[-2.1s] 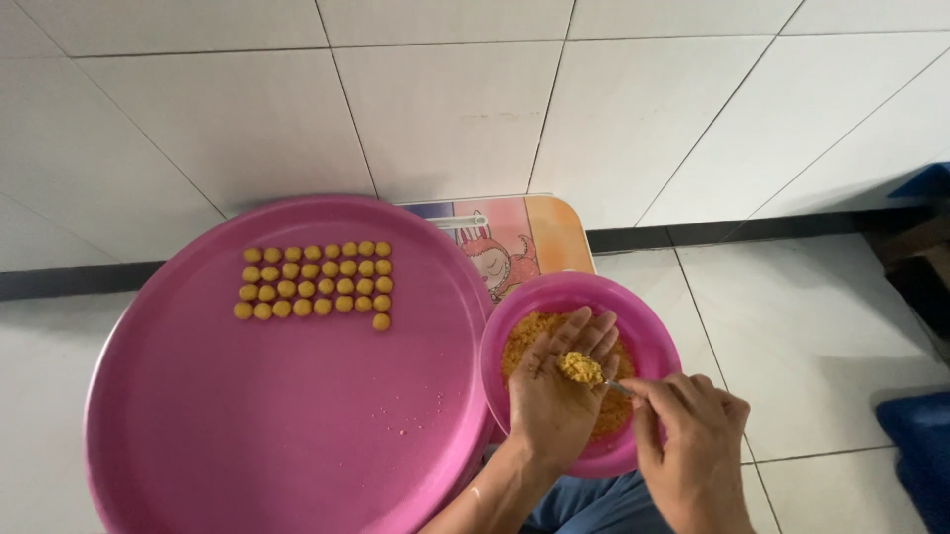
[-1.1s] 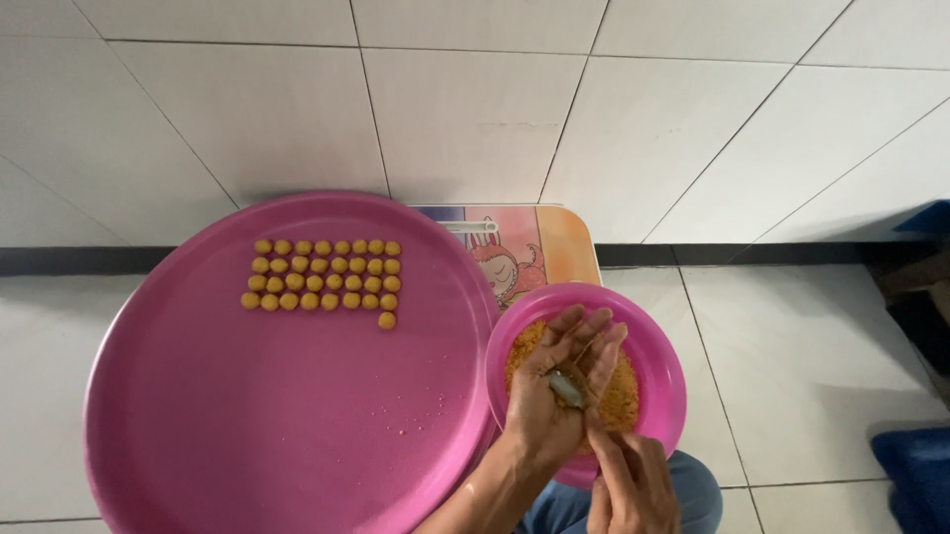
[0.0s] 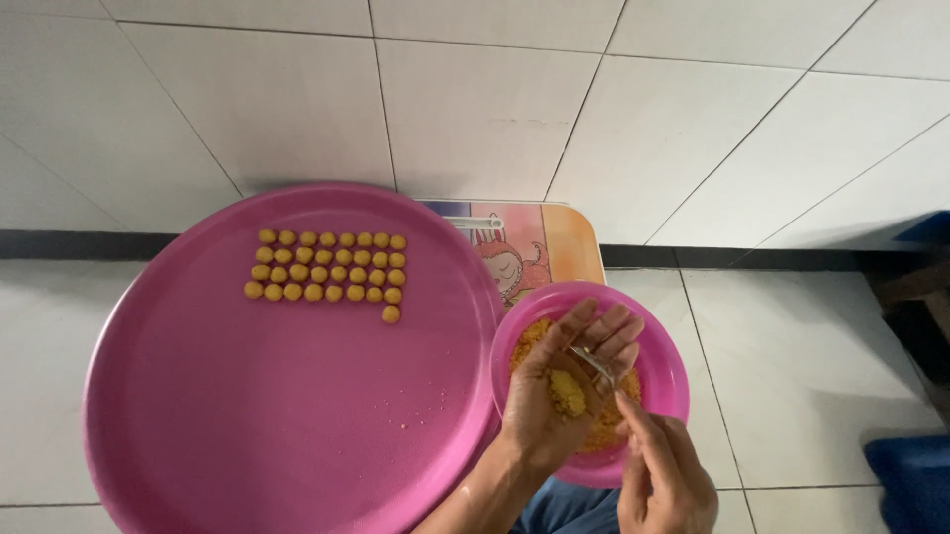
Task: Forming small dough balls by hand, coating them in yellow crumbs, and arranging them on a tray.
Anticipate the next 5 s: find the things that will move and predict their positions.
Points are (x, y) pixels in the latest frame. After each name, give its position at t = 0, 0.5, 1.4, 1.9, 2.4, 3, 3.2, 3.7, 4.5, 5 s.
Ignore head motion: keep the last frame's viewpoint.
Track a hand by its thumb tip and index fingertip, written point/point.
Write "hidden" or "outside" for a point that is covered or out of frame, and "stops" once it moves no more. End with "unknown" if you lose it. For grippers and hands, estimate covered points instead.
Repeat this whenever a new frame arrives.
small metal spoon: (601, 372) (576, 384) (568, 400) (570, 410) (582, 386) hidden hidden hidden hidden hidden
yellow dough ball: (566, 392) (562, 393) (560, 391) (555, 384) (544, 391) (560, 397) (557, 401) (555, 397) (552, 392) (549, 392)
left hand: (567, 325)/(599, 302) (543, 319)/(600, 298) (559, 326)/(576, 296) (558, 329)/(564, 295) (555, 333)/(560, 300) (574, 350)/(582, 312) (583, 363)/(591, 324) (585, 379)/(587, 336) (565, 348)/(584, 324) (563, 345)/(580, 317)
right hand: (642, 428)/(621, 394) (623, 437)/(599, 402) (602, 470)/(580, 429) (602, 478)/(587, 438) (612, 435)/(600, 395) (559, 431)/(573, 392) (565, 423)/(557, 395) (561, 416)/(556, 402) (558, 410)/(560, 388) (565, 407)/(553, 382)

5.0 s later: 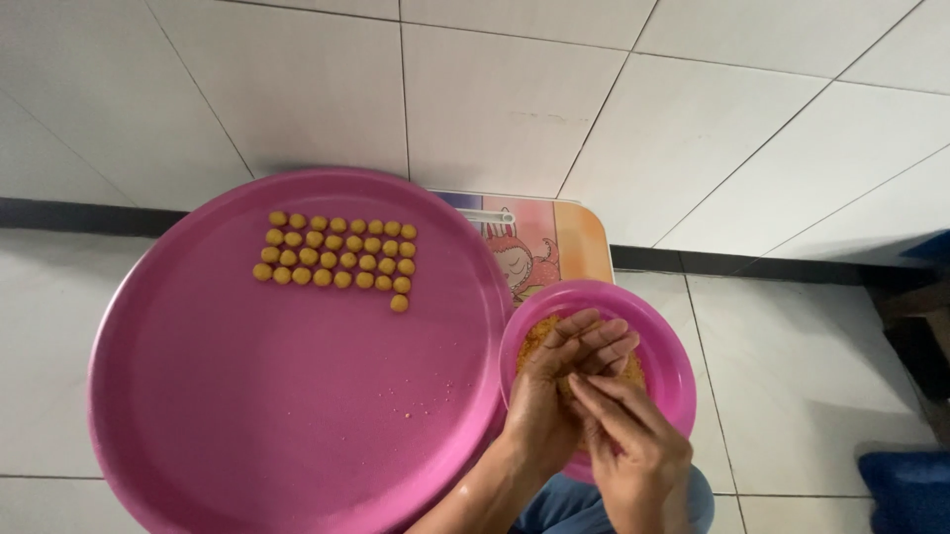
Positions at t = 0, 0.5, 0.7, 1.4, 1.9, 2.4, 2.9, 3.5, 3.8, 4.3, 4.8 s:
yellow dough ball: (566, 387) hidden hidden hidden (563, 388) (558, 388) hidden hidden hidden (561, 393) (555, 405)
left hand: (580, 341)/(598, 314) (586, 366)/(605, 333) (586, 351)/(604, 330) (590, 359)/(607, 338) (582, 343)/(601, 320) (578, 347)/(588, 328) (571, 353)/(592, 334) (579, 353)/(598, 330) (572, 361)/(600, 339) (565, 347)/(592, 325) (560, 348)/(589, 330)
right hand: (582, 402)/(571, 377) (566, 397)/(566, 391) (566, 411)/(573, 382) (568, 407)/(569, 393) (573, 403)/(573, 377) (561, 407)/(557, 387) (557, 407)/(567, 380) (561, 401)/(562, 390) (550, 400)/(556, 398) (566, 414)/(572, 386) (560, 433)/(565, 399)

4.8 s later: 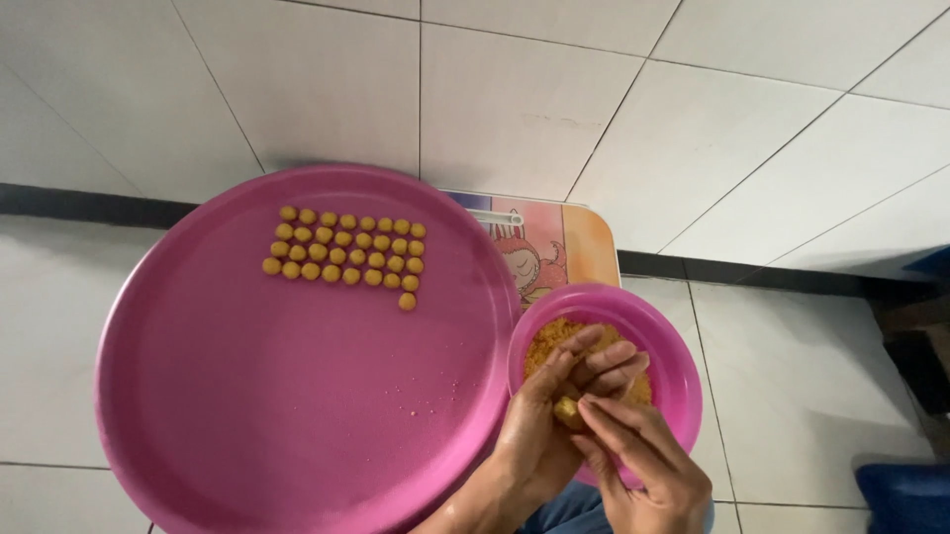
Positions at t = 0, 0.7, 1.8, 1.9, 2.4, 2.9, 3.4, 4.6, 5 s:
left hand: (573, 352)/(602, 335) (578, 354)/(612, 343) (574, 353)/(606, 330) (572, 350)/(607, 333) (580, 350)/(611, 346) (582, 356)/(617, 365) (574, 348)/(612, 345) (574, 353)/(620, 354) (569, 349)/(620, 345)
right hand: (572, 437)/(578, 404) (561, 412)/(566, 391) (580, 412)/(584, 386) (574, 414)/(569, 387) (576, 424)/(571, 402) (554, 424)/(561, 424) (570, 416)/(572, 394) (565, 419)/(566, 403) (581, 426)/(583, 402)

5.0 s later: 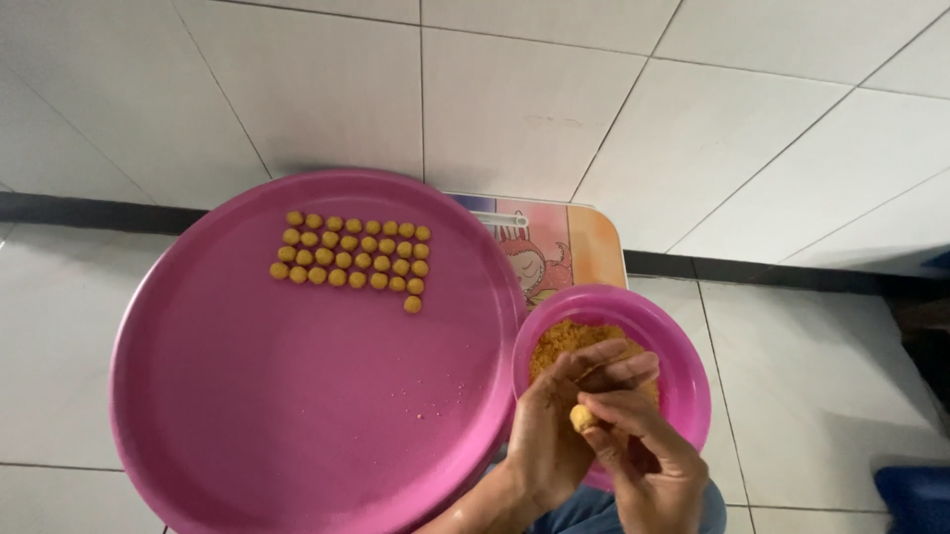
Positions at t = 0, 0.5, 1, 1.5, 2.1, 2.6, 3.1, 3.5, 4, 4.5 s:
yellow dough ball: (583, 418) (576, 414) (568, 409) (569, 409) (571, 409) (575, 407) (573, 408) (572, 409) (574, 404) (575, 398)
left hand: (573, 351)/(625, 348) (573, 357)/(613, 390) (566, 353)/(620, 360) (572, 354)/(618, 376) (563, 348)/(614, 353) (567, 344)/(618, 344) (571, 347)/(611, 371) (573, 349)/(613, 352) (599, 358)/(623, 340) (595, 354)/(611, 333)
right hand: (585, 430)/(587, 405) (561, 420)/(570, 405) (570, 416)/(576, 400) (574, 429)/(577, 410) (579, 424)/(575, 394) (577, 421)/(578, 394) (569, 425)/(563, 407) (575, 434)/(586, 395) (570, 416)/(582, 406) (585, 426)/(601, 395)

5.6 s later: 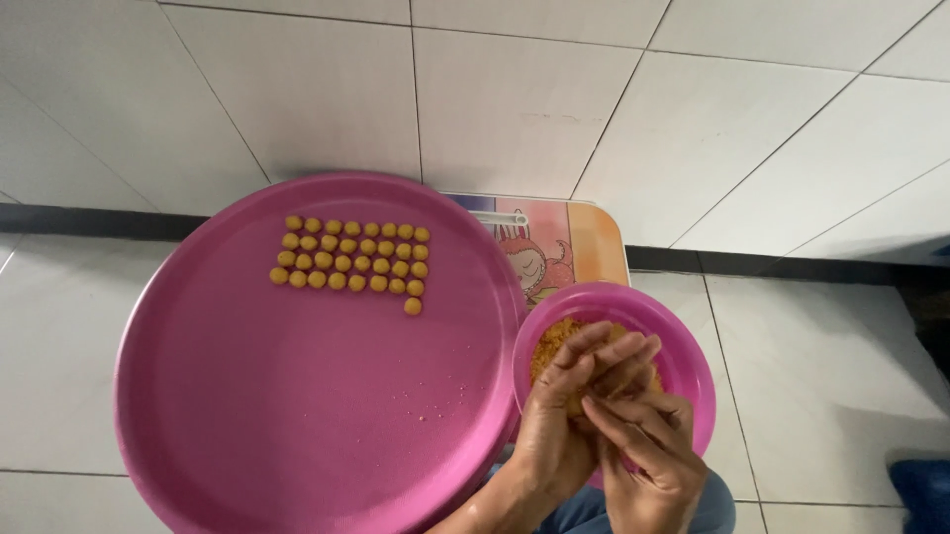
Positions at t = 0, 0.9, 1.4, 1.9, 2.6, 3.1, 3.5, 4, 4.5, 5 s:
left hand: (596, 357)/(610, 332) (587, 354)/(601, 329) (582, 362)/(597, 345) (568, 352)/(593, 333) (575, 354)/(591, 317) (554, 344)/(599, 321) (568, 351)/(602, 334) (566, 349)/(609, 332) (566, 342)/(609, 337) (568, 340)/(615, 341)
right hand: (586, 415)/(590, 397) (582, 419)/(588, 394) (563, 424)/(573, 404) (556, 420)/(568, 395) (579, 424)/(585, 397) (569, 422)/(576, 400) (566, 416)/(566, 394) (583, 420)/(588, 396) (569, 411)/(571, 388) (567, 410)/(574, 386)

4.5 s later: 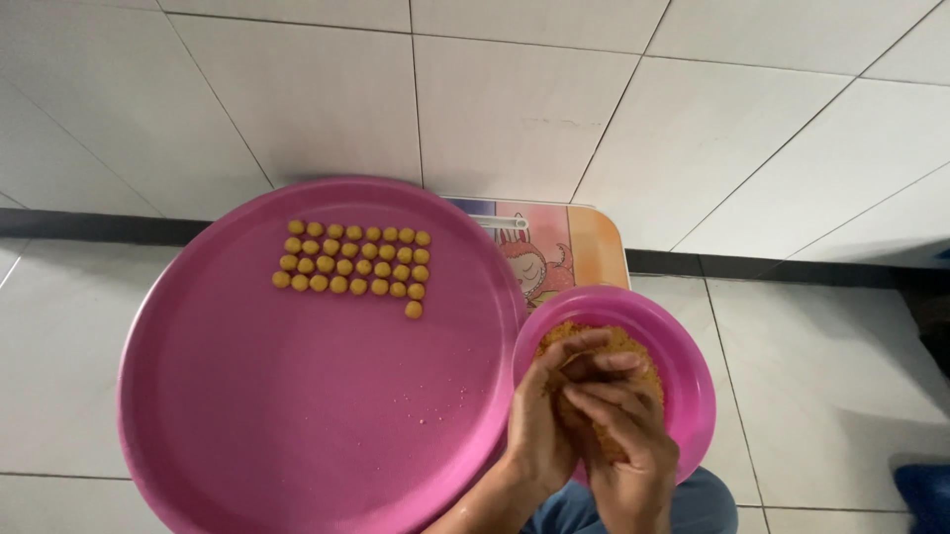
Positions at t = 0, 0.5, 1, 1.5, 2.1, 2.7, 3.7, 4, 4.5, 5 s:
yellow dough ball: (577, 404) (580, 396) (583, 387) (575, 401) (574, 401) (573, 408) (584, 414) (578, 412) (569, 408) (570, 423)
left hand: (565, 346)/(607, 340) (567, 343)/(613, 344) (579, 348)/(613, 337) (584, 351)/(603, 330) (587, 348)/(602, 329) (583, 352)/(607, 332) (571, 354)/(611, 334) stops
right hand: (568, 414)/(570, 391) (566, 413)/(573, 389) (590, 402)/(586, 374) (580, 418)/(587, 389) (577, 420)/(586, 392) (580, 421)/(580, 400) (585, 424)/(590, 403) (571, 423)/(569, 398) (569, 423)/(578, 384) (569, 436)/(573, 402)

